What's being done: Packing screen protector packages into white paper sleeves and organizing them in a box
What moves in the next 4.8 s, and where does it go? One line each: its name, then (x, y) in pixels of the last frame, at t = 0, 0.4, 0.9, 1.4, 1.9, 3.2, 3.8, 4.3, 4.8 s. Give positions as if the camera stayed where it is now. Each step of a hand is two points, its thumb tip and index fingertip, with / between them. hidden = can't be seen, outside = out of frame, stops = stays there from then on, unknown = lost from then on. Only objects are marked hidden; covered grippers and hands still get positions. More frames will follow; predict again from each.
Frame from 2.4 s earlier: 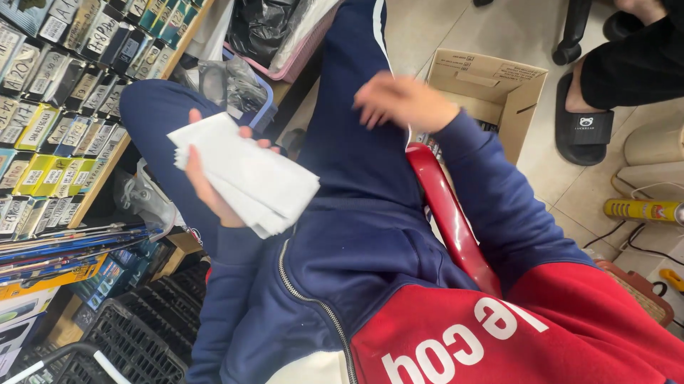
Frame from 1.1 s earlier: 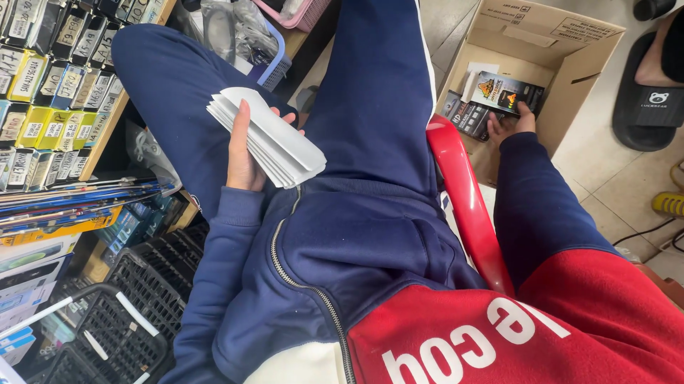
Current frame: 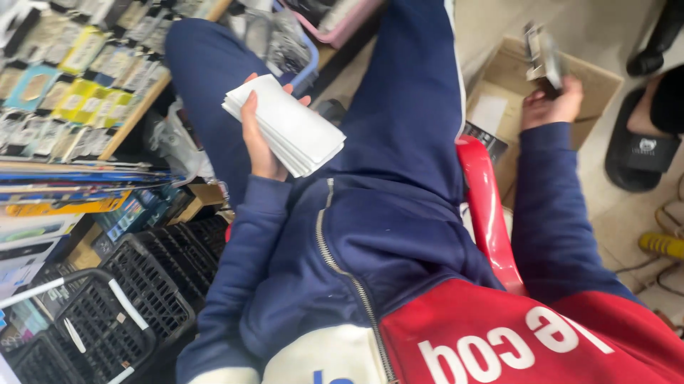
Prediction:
stack of white paper sleeves: (285, 125) (270, 117) (278, 125) (279, 125) (255, 128) (197, 133) (201, 130) (216, 111) (235, 95)
anti-static screen protector box: (543, 59) (303, 22) (283, 63) (290, 73) (292, 71) (277, 137) (271, 139) (277, 122) (267, 101)
left hand: (252, 95)/(256, 78) (249, 89)/(228, 71) (266, 92)/(232, 75) (269, 103)/(238, 76) (230, 97)/(206, 69) (148, 110)/(144, 101) (142, 115)/(148, 118) (206, 98)/(185, 85) (240, 98)/(226, 71)
right hand: (567, 77)/(557, 77) (334, 13)/(344, 0) (290, 68)/(306, 21) (338, 79)/(309, 37) (304, 106)/(285, 42) (282, 173)/(260, 118) (275, 174)/(258, 122) (269, 155)/(267, 109) (261, 134)/(260, 65)

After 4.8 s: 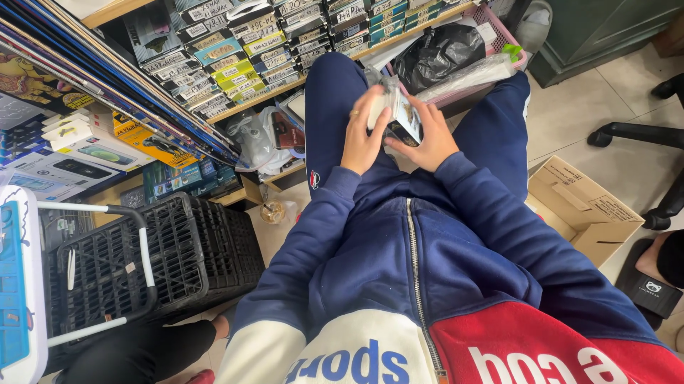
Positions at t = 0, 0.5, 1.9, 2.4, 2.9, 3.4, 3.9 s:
anti-static screen protector box: (402, 119) (400, 121) (398, 154) (399, 156) stops
left hand: (388, 109)/(382, 88) (394, 113)/(384, 89) (381, 110)/(394, 106) (381, 112)/(392, 110) (394, 124)/(390, 117) (391, 126)/(376, 128) (392, 126)/(386, 122)
right hand: (384, 141)/(407, 95) (385, 154)/(397, 97) (413, 107)/(407, 105) (400, 120)/(401, 109) (396, 123)/(399, 114) (397, 124)/(403, 116) (402, 119)/(409, 117)

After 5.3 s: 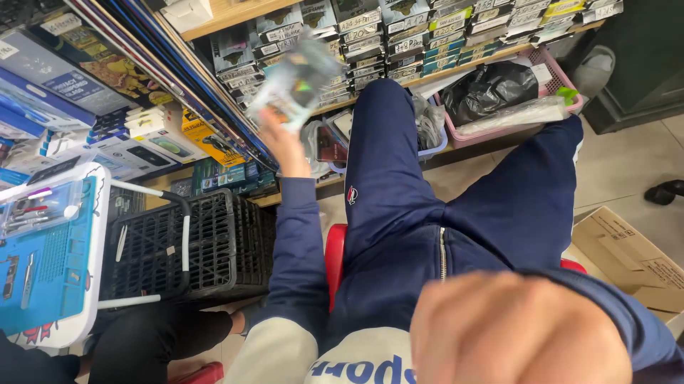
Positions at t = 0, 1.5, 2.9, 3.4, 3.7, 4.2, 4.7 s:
anti-static screen protector box: (296, 83) (229, 57) hidden hidden hidden hidden (226, 48)
black HD glass box: hidden hidden (542, 285) (539, 280) (546, 278) outside (465, 136)
left hand: (265, 110)/(268, 103) (231, 77)/(243, 79) (457, 181)/(448, 182) (453, 183)/(447, 185) (452, 184)/(447, 187) (457, 174)/(454, 178) (425, 137)/(432, 144)
right hand: (522, 302)/(484, 330) outside (543, 304)/(548, 316) (544, 292)/(555, 303) (557, 278)/(561, 290) outside (508, 123)/(491, 139)

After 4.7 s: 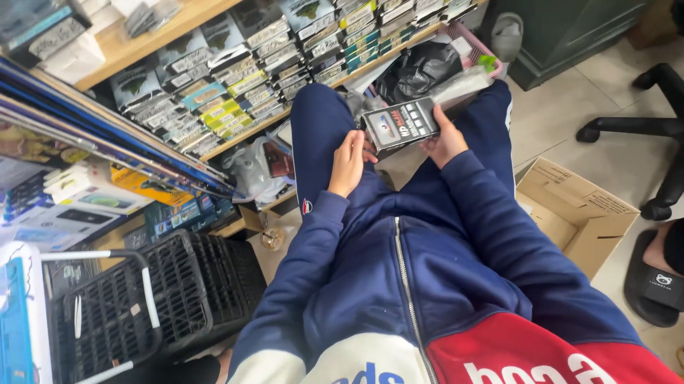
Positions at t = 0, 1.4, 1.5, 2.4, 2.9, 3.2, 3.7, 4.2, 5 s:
black HD glass box: (400, 124) (404, 120) (394, 126) (383, 121) (413, 121) (452, 96) (586, 80) (558, 238) hidden
thin stack of white paper sleeves: hidden hidden hidden hidden (369, 152) (374, 133) (379, 123) (362, 155) (374, 157)
left hand: (361, 134)/(370, 139) (366, 137)/(369, 136) (363, 130)/(372, 134) (365, 139)/(386, 142) (364, 131)/(382, 140) (361, 132)/(371, 130) (351, 133)/(349, 122) (346, 132)/(368, 137) (385, 146)/(369, 134)
right hand: (436, 102)/(426, 119) (442, 88)/(440, 88) (426, 93)/(430, 89) (362, 141)/(384, 101) (397, 123)/(418, 99) (457, 87)/(471, 71) (622, 65)/(593, 55) (546, 229)/(544, 231) (427, 107)/(426, 103)

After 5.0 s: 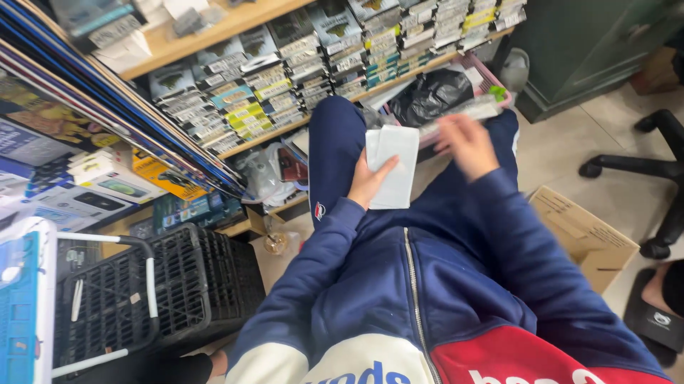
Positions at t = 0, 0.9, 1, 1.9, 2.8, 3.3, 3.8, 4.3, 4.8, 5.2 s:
thin stack of white paper sleeves: (391, 167) (402, 175) (404, 178) (403, 175) (399, 181) (393, 177) stops
black screen protector with gold logo: hidden hidden hidden (434, 125) (427, 140) (419, 135) (418, 136) (420, 136) (411, 131) (411, 133)
left hand: (403, 158)/(387, 146) (403, 157)/(401, 151) (405, 159)/(403, 155) (409, 165)/(403, 170) (401, 158)/(407, 156) (390, 152)/(397, 149) (390, 153)/(398, 151) (387, 153)/(395, 152) stops
right hand: (445, 125)/(444, 122) (435, 130)/(430, 139) (428, 132)/(423, 144) (429, 129)/(427, 138) (445, 126)/(452, 120) (412, 148)/(402, 135) (408, 153)/(398, 143) (404, 160)/(395, 146) (406, 162)/(392, 154) (425, 142)/(422, 125)

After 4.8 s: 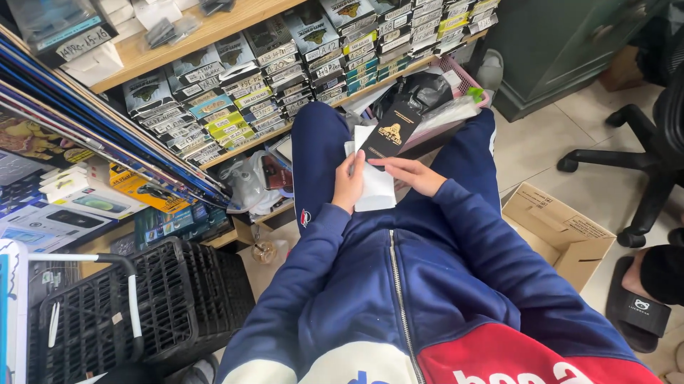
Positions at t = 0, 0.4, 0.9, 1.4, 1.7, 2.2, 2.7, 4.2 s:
black screen protector with gold logo: (390, 133) (390, 136) (398, 141) (399, 141) (400, 145) (401, 146) (396, 143) (393, 141)
left hand: (365, 152)/(372, 153) (366, 152)/(371, 153) (371, 154)/(376, 153) (371, 156)/(378, 163) (374, 155)/(382, 164) (374, 155)/(382, 161) (370, 154)/(379, 160) (368, 154)/(375, 154)
right hand: (386, 164)/(373, 157) (404, 144)/(400, 128) (413, 134)/(415, 116) (398, 149)/(390, 135) (403, 147)/(402, 129) (407, 140)/(413, 119) (408, 139)/(411, 117) (386, 165)/(378, 150)

